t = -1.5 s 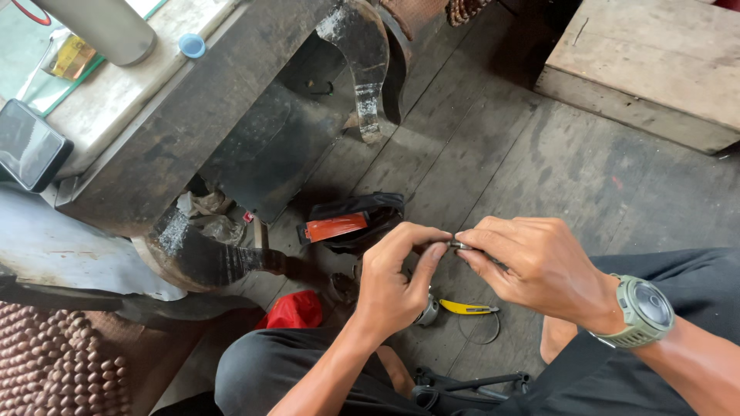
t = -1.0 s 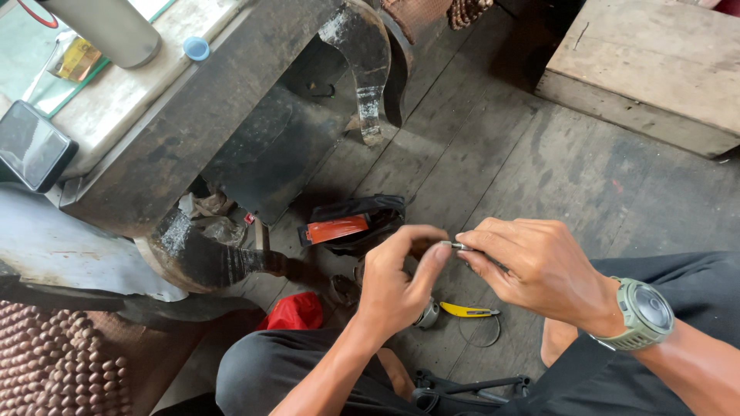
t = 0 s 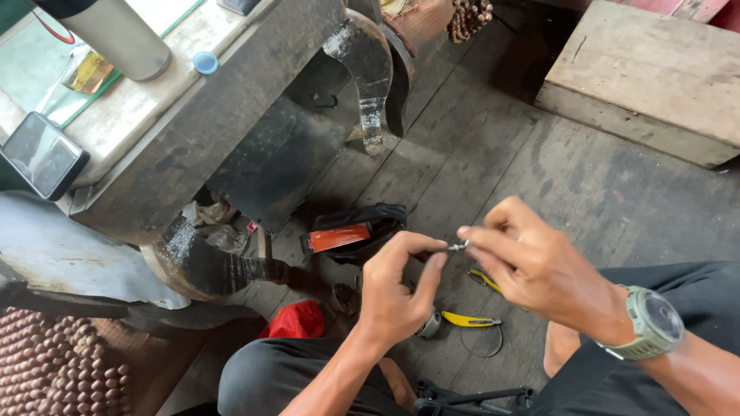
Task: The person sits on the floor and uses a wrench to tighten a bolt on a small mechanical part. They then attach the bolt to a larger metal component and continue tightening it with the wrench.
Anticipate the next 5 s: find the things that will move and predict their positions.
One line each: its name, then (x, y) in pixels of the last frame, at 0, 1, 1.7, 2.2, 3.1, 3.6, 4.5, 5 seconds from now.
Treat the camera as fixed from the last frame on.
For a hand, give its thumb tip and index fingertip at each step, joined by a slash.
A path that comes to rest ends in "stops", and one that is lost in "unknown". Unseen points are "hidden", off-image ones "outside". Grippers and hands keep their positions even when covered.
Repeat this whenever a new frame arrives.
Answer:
silver combination wrench: (462, 245) (465, 230) (463, 230) (475, 245) (480, 250) (479, 248) (493, 243) (485, 242)
small metal bolt: (451, 247) (423, 227) (418, 225) (438, 234) (449, 244) (445, 243) (454, 261) (456, 266)
left hand: (438, 251)/(444, 242) (417, 236)/(424, 226) (414, 234)/(422, 223) (432, 247)/(436, 233) (445, 253)/(443, 246) (443, 251)/(443, 244) (458, 266)/(454, 257) (460, 273)/(459, 262)
right hand: (474, 247)/(468, 241) (489, 248)/(498, 244) (488, 248)/(492, 244) (486, 258)/(477, 245) (489, 259)/(475, 248) (486, 261)/(474, 250) (502, 245)/(494, 239) (497, 249)/(496, 211)

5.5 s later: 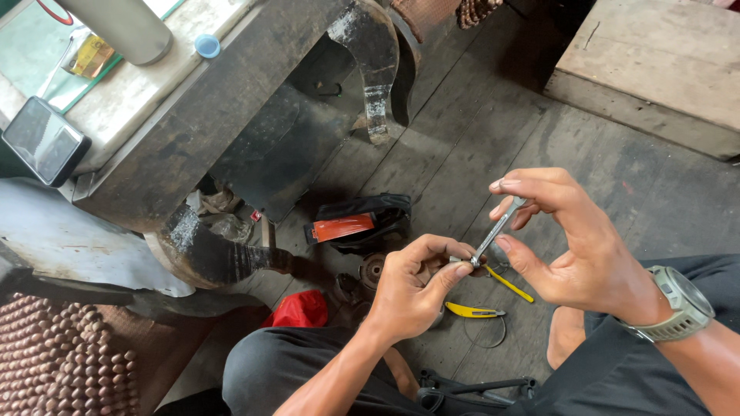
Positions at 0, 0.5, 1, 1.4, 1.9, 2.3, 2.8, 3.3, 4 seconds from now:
silver combination wrench: (497, 230) (494, 230) (484, 240) (485, 243) (483, 243) (479, 249) (501, 247) (527, 278) (524, 273)
left hand: (467, 268)/(466, 257) (464, 270)/(465, 261) (458, 266)/(461, 257) (463, 271)/(463, 260) (463, 270)/(466, 257) (458, 268)/(465, 259) (454, 262)/(461, 253) (461, 262)/(462, 258) (452, 254)/(459, 249)
right hand: (502, 238)/(506, 189) (490, 248)/(479, 228) (484, 246)/(476, 224) (490, 239)/(472, 228) (487, 239)/(468, 226) (482, 252)/(467, 235) (490, 251)/(470, 231) (476, 267)/(471, 250) (475, 257)/(474, 252)

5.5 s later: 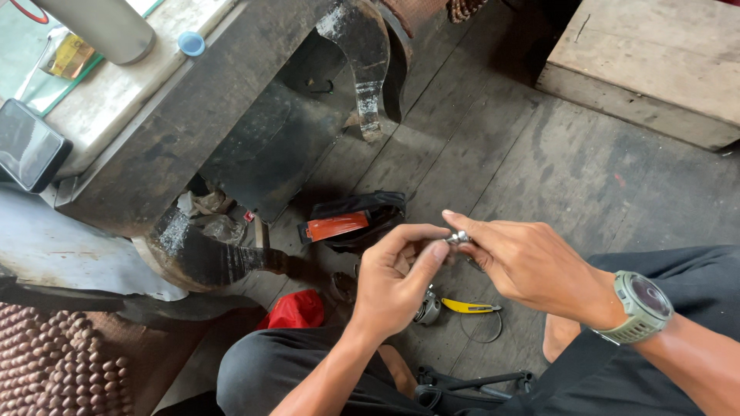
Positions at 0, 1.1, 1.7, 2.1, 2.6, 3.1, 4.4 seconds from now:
silver combination wrench: (465, 238) (454, 235) (479, 252) (486, 232) (494, 224) (478, 247) (501, 239)
small metal bolt: (453, 238) (447, 235) (449, 233) (463, 246) (478, 267) (466, 250) (471, 243)
left hand: (443, 248)/(448, 235) (443, 241)/(443, 232) (446, 241)/(444, 231) (457, 252)/(458, 248) (478, 266)/(479, 263) (469, 250)/(468, 240) (465, 249)/(467, 241)
right hand: (471, 252)/(448, 211) (463, 253)/(446, 211) (467, 258)/(464, 245) (479, 244)/(473, 233) (491, 233)/(477, 221) (483, 257)/(475, 251) (502, 248)/(493, 236)

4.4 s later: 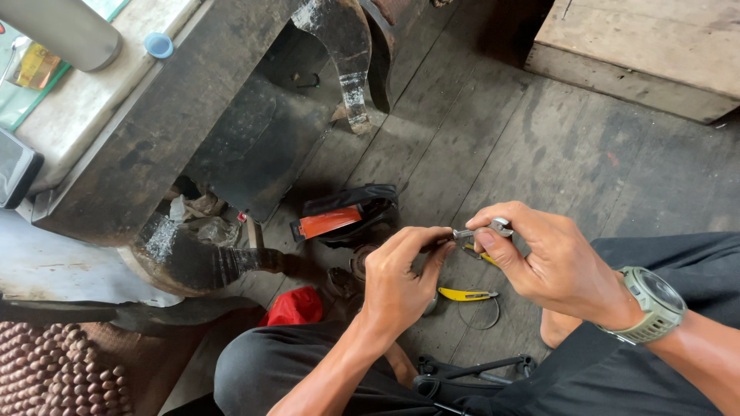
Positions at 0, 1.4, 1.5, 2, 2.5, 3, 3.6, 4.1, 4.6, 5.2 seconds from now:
silver combination wrench: (483, 229) (473, 204) (474, 204) (474, 208) (460, 241) (454, 230) (457, 232) (461, 234) (472, 236) (475, 254)
small metal bolt: (453, 235) (451, 246) (451, 246) (452, 249) (445, 246) (441, 230) (444, 233) stops
left hand: (448, 242)/(450, 233) (452, 252)/(449, 242) (453, 253)/(450, 243) (457, 254)/(456, 246) (448, 248)/(447, 235) (436, 237)/(440, 223) (439, 241)/(439, 227) (440, 240)/(440, 228) (440, 241)/(440, 228) (431, 236)/(438, 223)
right hand: (485, 239)/(476, 227) (473, 226)/(463, 201) (473, 227)/(465, 203) (474, 225)/(469, 205) (457, 253)/(465, 251) (455, 247)/(452, 241) (459, 231)/(434, 218) (455, 237)/(439, 226) (454, 240)/(445, 228) (457, 234)/(459, 238)

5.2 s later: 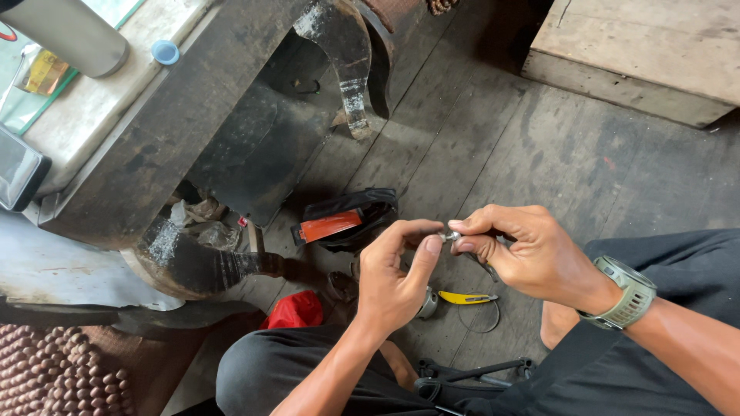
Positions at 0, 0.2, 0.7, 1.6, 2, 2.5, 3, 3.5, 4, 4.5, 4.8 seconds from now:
silver combination wrench: (475, 254) (476, 258) (460, 210) (428, 228) (420, 232) (476, 224) (495, 233) (478, 239) (472, 246) (483, 267) (484, 268)
small metal bolt: (446, 237) (451, 240) hidden hidden hidden (458, 232) (463, 237) (467, 241) stops
left hand: (432, 237)/(439, 224) (441, 242)/(446, 233) (411, 225)/(421, 210) (366, 203)/(379, 193) (387, 206)/(399, 196) (453, 227)/(460, 213) (457, 244)/(454, 228) (455, 246)/(453, 235) (456, 248)/(455, 239) (462, 249)/(461, 232) (456, 245)/(461, 233)
right hand: (457, 235)/(459, 239) (458, 235)/(458, 235) (461, 209)/(456, 200) (417, 269)/(409, 265) (414, 237)/(417, 232) (470, 238)/(462, 224) (500, 242)/(477, 207) (482, 247)/(467, 230) (472, 252)/(463, 238) (478, 248)/(472, 245) (478, 248)/(471, 242)

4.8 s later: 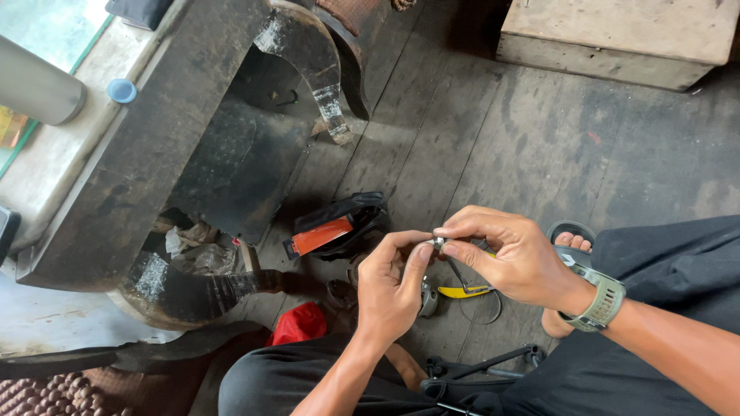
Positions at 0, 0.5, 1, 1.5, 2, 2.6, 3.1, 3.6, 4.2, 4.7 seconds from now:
silver combination wrench: (453, 265) (452, 265) (453, 263) (456, 263) (453, 262) (451, 258) (447, 255) (449, 254) (462, 261) (468, 264)
left hand: (424, 245)/(429, 232) (422, 244)/(428, 235) (426, 244)/(433, 239) (424, 244)/(430, 237) (425, 246)/(432, 238) (427, 246)/(434, 239) (429, 247)/(435, 244) (431, 248)/(435, 243) (438, 251)/(438, 241) (443, 242)/(441, 230)
right hand: (445, 245)/(438, 241) (447, 248)/(437, 242) (446, 246)/(439, 237) (450, 245)/(442, 236) (448, 246)/(437, 239) (447, 248)/(437, 240) (448, 248)/(438, 242) (448, 247)/(438, 241) (454, 247)/(443, 240) (460, 241)/(448, 232)

